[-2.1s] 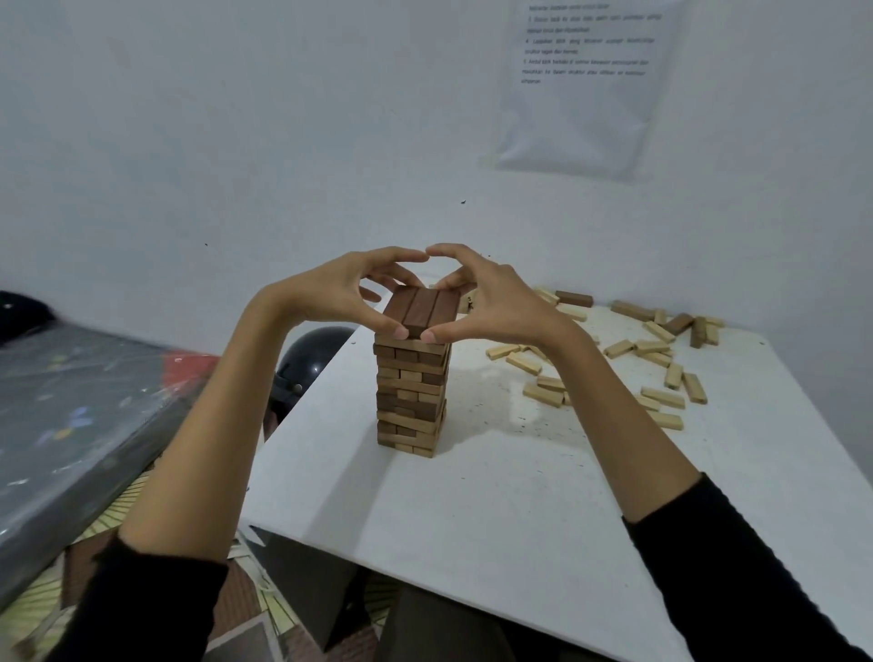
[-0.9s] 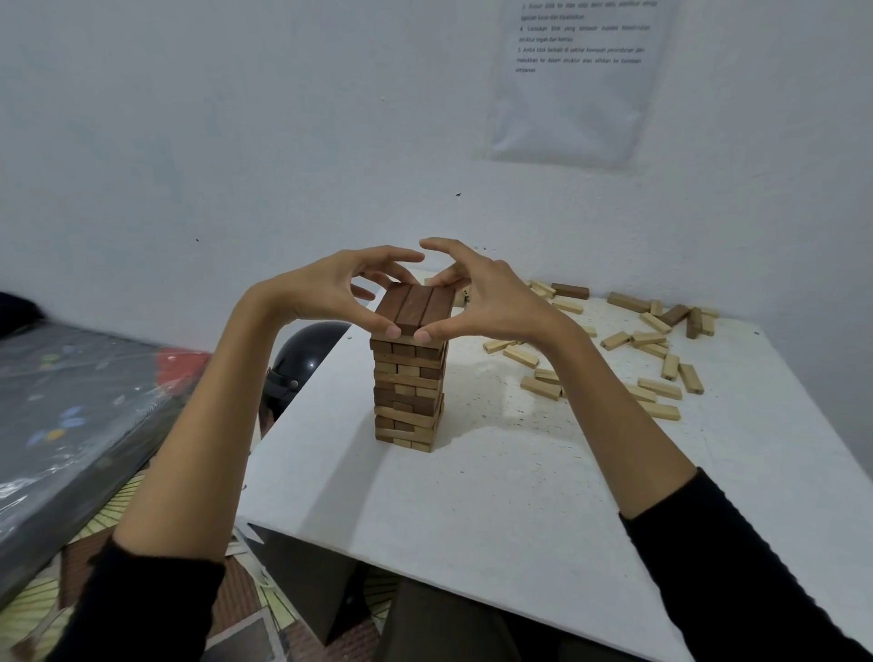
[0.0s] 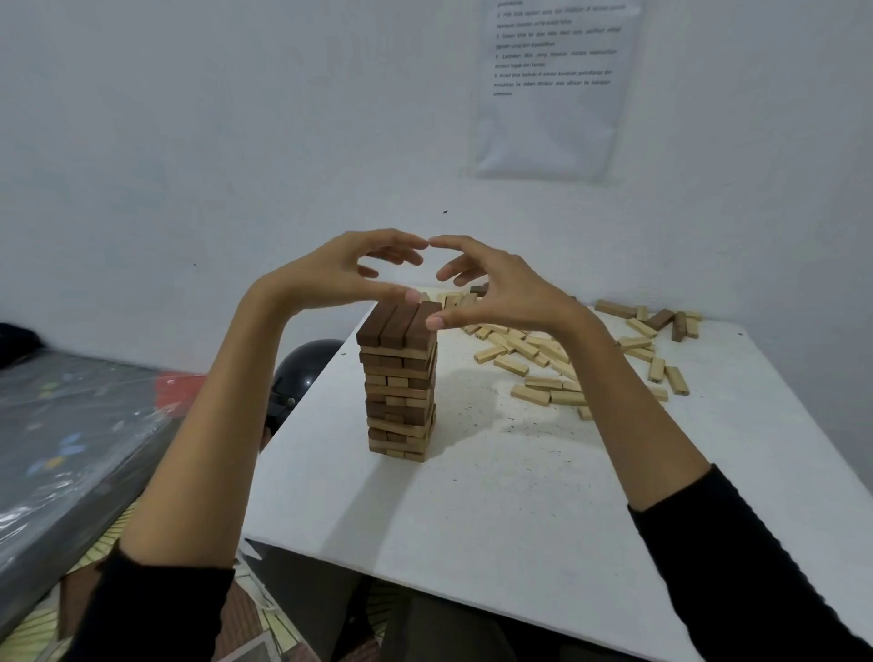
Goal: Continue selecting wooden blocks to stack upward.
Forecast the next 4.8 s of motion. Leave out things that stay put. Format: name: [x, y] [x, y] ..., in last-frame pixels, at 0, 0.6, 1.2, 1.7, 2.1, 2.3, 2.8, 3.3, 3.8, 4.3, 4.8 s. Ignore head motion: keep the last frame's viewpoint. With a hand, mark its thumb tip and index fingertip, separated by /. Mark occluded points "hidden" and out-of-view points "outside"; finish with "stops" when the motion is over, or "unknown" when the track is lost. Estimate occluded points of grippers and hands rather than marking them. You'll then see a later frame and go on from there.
reddish-brown wooden block: [559, 299] [559, 299] [559, 299] [559, 299] [559, 299] [564, 299] [562, 301] [556, 310] [562, 306] [560, 371] [544, 462]
tan wooden block: [615, 308] [615, 308] [615, 308] [615, 308] [615, 308] [615, 308] [615, 308] [606, 311] [611, 299] [610, 355] [578, 465]
medium brown wooden block: [659, 319] [659, 319] [659, 319] hidden hidden hidden hidden hidden hidden hidden [603, 503]
left hand: [428, 299]/[431, 248] [557, 372]/[566, 361] [585, 338]/[583, 352] [544, 293]/[544, 293] [544, 298]/[548, 295] [556, 303]/[563, 295] [555, 304]/[560, 301] [557, 309]/[557, 305] [562, 305]/[571, 299] [568, 358]/[570, 340] [554, 441]/[545, 417]
right hand: [423, 317]/[429, 238] [577, 380]/[576, 350] [627, 371]/[611, 351] [653, 305]/[666, 290] [647, 318]/[657, 303] [652, 317]/[654, 299] [630, 304]/[623, 283] [615, 320]/[599, 307] [620, 310]/[611, 289] [609, 352]/[612, 331] [574, 450]/[584, 428]

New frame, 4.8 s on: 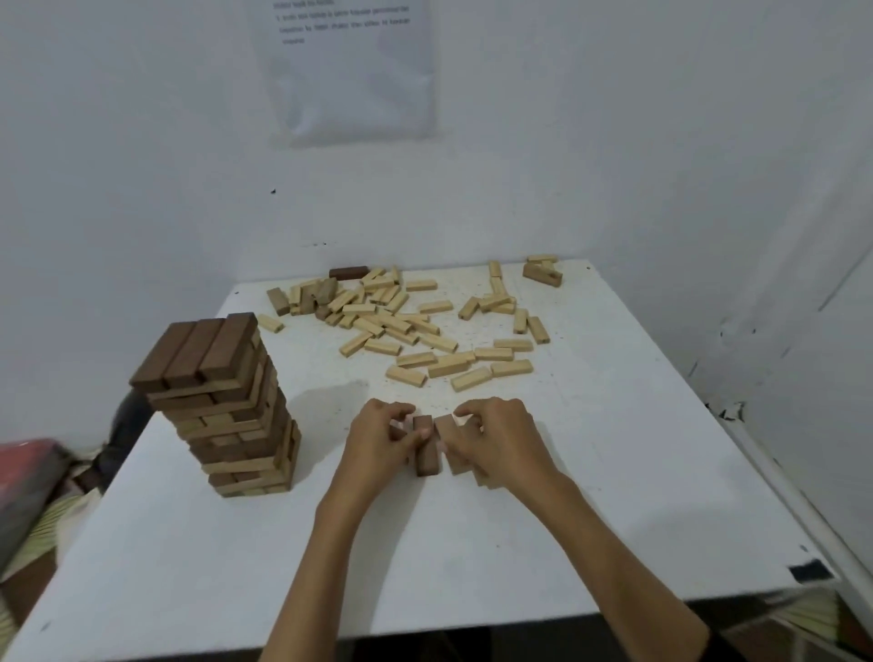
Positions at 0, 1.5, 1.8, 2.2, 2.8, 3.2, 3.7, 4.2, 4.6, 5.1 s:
reddish-brown wooden block: [426, 445] [429, 445] [429, 442] [432, 444] [435, 426] stops
medium brown wooden block: [484, 471] [471, 442] [472, 441] [472, 437] [451, 466] stops
left hand: [427, 425]/[417, 401] [451, 476]/[441, 380] [462, 470]/[436, 374] [499, 434]/[419, 381] [469, 452]/[439, 363] [380, 391]/[409, 377] [451, 484]/[425, 385] [438, 478]/[439, 412] [444, 510]/[400, 396] [461, 516]/[402, 404]
right hand: [444, 430]/[454, 402] [468, 480]/[445, 395] [472, 481]/[451, 386] [514, 400]/[504, 370] [487, 377]/[483, 357] [488, 375]/[468, 364] [456, 468]/[447, 393] [454, 480]/[441, 411] [458, 510]/[473, 392] [444, 509]/[470, 395]

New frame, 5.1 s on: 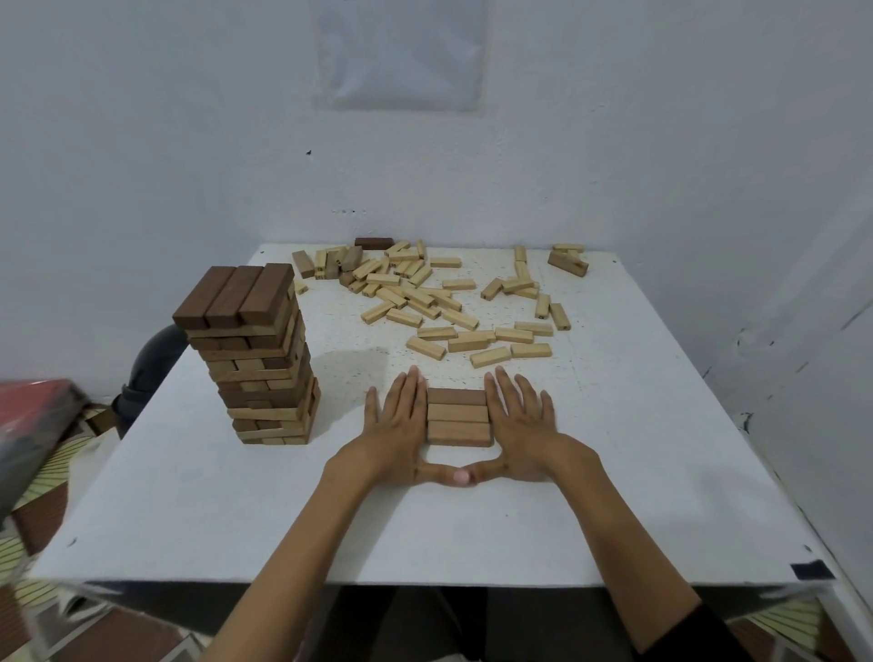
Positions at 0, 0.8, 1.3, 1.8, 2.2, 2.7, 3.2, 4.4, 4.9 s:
reddish-brown wooden block: [457, 396] [458, 396] [458, 394] [432, 238] [249, 223] [223, 251] [227, 257] [238, 258] [238, 258]
tan wooden block: [458, 414] [459, 413] [460, 410] [436, 255] [250, 237] [221, 266] [224, 272] [231, 274] [231, 273]
medium brown wooden block: [460, 433] [460, 432] [461, 428] [445, 274] [254, 257] [219, 287] [221, 290] stops
left hand: [473, 484]/[422, 374] [466, 458]/[460, 381] [458, 449]/[460, 388] [433, 290]/[434, 231] [248, 279]/[273, 222] [207, 305]/[248, 251] [209, 307]/[253, 254] [119, 219]/[228, 229] [125, 218]/[227, 227]
right hand: [455, 477]/[489, 372] [466, 451]/[458, 375] [468, 448]/[457, 384] [454, 296]/[435, 236] [270, 280]/[266, 222] [233, 301]/[239, 241] [237, 306]/[245, 245] [279, 210]/[274, 231] [278, 210]/[270, 232]

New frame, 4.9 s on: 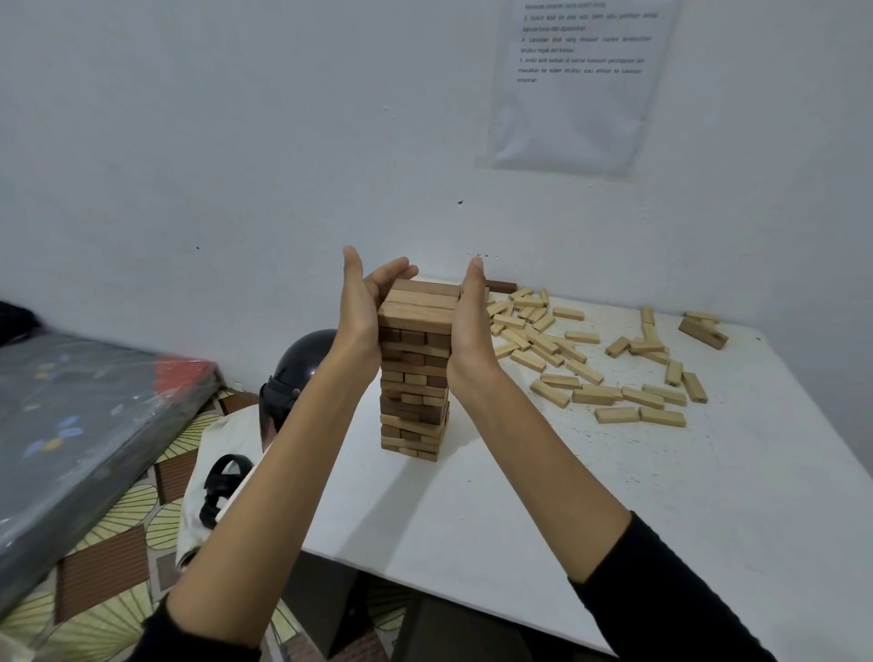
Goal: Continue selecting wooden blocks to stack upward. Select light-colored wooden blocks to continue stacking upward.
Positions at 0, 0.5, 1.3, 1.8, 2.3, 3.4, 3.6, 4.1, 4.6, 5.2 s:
dark brown wooden block: [501, 287] [501, 287] [501, 287] [501, 287] [501, 287] [501, 287] [501, 287] [507, 287] [511, 296] [468, 289]
left hand: [353, 247]/[415, 261] [357, 269]/[417, 291] [352, 272]/[414, 290] [348, 231]/[390, 240] [634, 290]/[643, 296] [568, 299]/[578, 294] [510, 272]/[522, 262] [502, 292]/[507, 280] [507, 291]/[504, 285] [461, 292]/[454, 291]
right hand: [468, 253]/[443, 269] [479, 272]/[445, 282] [472, 277]/[456, 285] [494, 273]/[468, 274] [647, 272]/[627, 260] [687, 344]/[686, 330] stops

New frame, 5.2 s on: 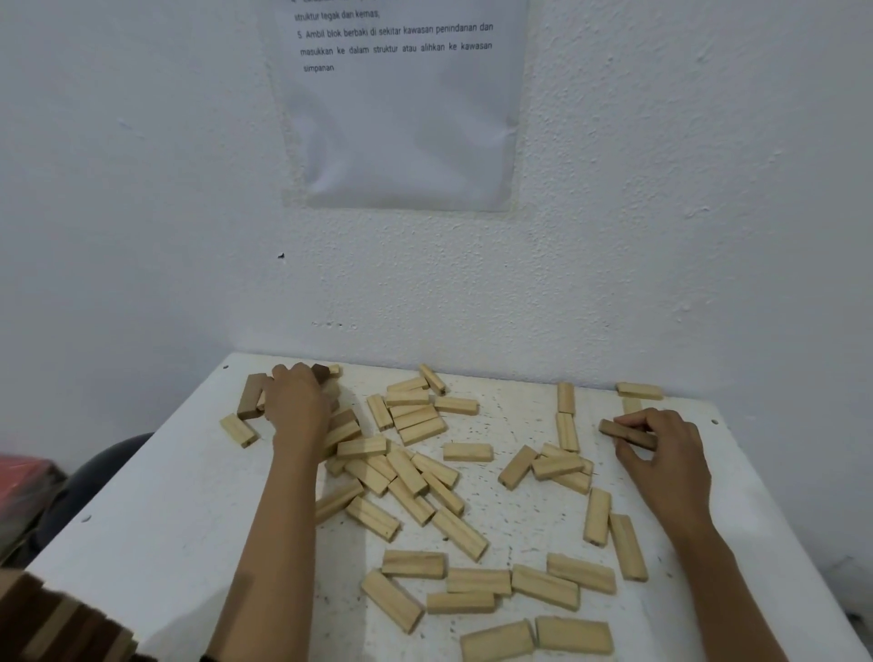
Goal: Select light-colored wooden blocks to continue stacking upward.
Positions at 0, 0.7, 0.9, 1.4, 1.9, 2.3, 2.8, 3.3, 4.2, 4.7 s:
light brown wooden block: [628, 433] [630, 433] [632, 434] [563, 504] outside outside outside outside outside outside
dark brown wooden block: [319, 373] [336, 377] [355, 358] [425, 447] [406, 652] outside outside outside outside outside
left hand: [301, 384]/[297, 381] [340, 391]/[326, 386] [362, 367]/[354, 360] [427, 481]/[420, 460] outside outside/[392, 654] outside outside outside outside/[403, 621]
right hand: [617, 441]/[618, 427] [618, 442]/[619, 426] [622, 444]/[623, 429] [544, 520]/[540, 507] outside outside outside outside outside outside

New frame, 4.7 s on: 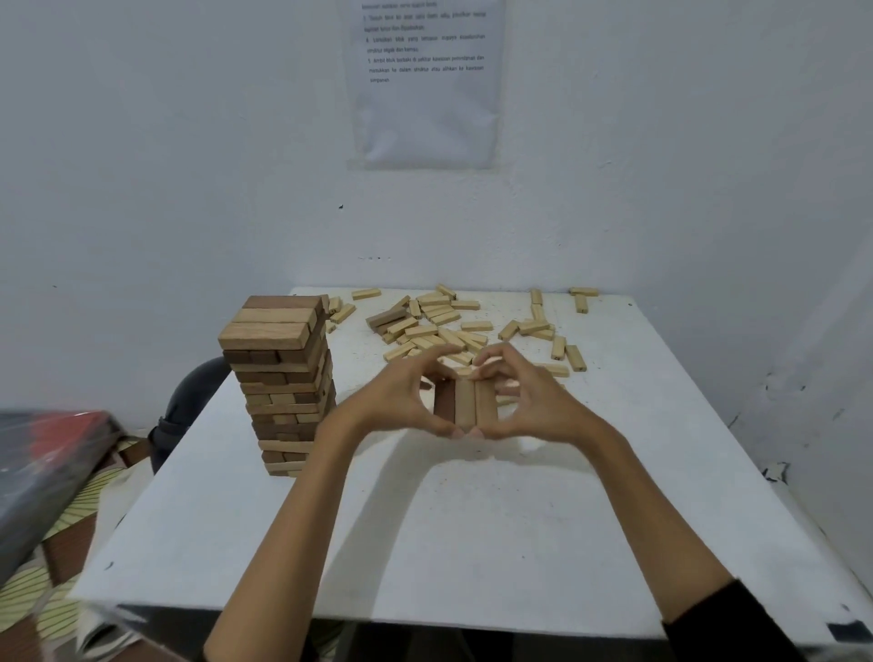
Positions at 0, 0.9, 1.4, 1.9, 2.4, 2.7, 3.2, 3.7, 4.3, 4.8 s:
light brown wooden block: [486, 404] [318, 285] [302, 303] [302, 305] [303, 305] [302, 305] [296, 312] stops
dark brown wooden block: [445, 403] [260, 286] [247, 304] [247, 306] [249, 308] [248, 308] [245, 309] [243, 311] [243, 311] hidden
grayish-tan wooden block: [465, 404] [291, 284] [276, 304] [276, 306] [277, 306] [277, 306] [267, 315] stops
left hand: [458, 435]/[464, 349] [280, 325]/[306, 223] [261, 338]/[283, 248] [254, 340]/[292, 252] [250, 337]/[293, 256] [247, 341]/[292, 256] [381, 218]/[384, 186] [441, 382]/[448, 372] [347, 304]/[345, 289] [326, 311]/[328, 302]
right hand: [471, 436]/[473, 366] [285, 311]/[291, 221] [262, 325]/[269, 239] [265, 329]/[273, 244] [265, 326]/[273, 236] [265, 324]/[274, 231] [385, 267]/[386, 232] [464, 376]/[458, 356] [435, 314]/[420, 305] [400, 317]/[389, 310]

